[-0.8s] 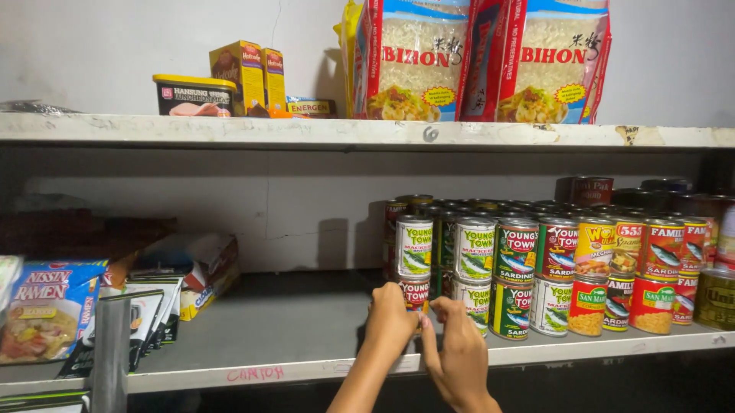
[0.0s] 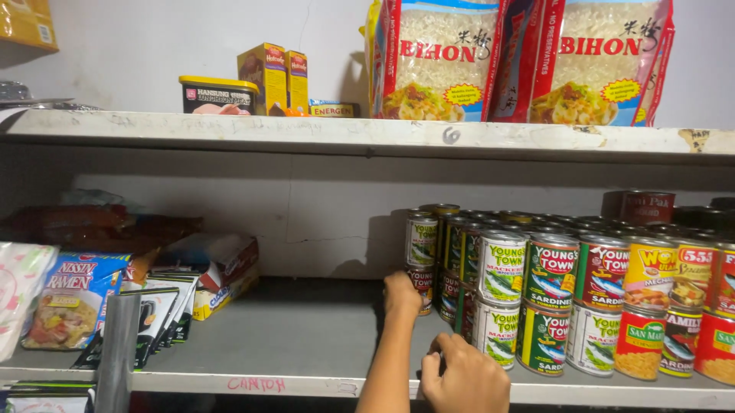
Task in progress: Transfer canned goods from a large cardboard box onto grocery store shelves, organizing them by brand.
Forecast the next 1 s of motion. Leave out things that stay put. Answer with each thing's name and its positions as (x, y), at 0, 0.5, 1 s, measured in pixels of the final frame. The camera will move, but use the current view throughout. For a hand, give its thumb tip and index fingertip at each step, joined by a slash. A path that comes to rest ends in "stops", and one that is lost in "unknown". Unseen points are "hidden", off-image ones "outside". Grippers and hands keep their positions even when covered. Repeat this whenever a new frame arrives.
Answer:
left hand: (426, 301)/(412, 283) (429, 307)/(408, 269) (434, 322)/(421, 341)
right hand: (435, 352)/(440, 349) (435, 365)/(440, 359) (446, 364)/(447, 355)

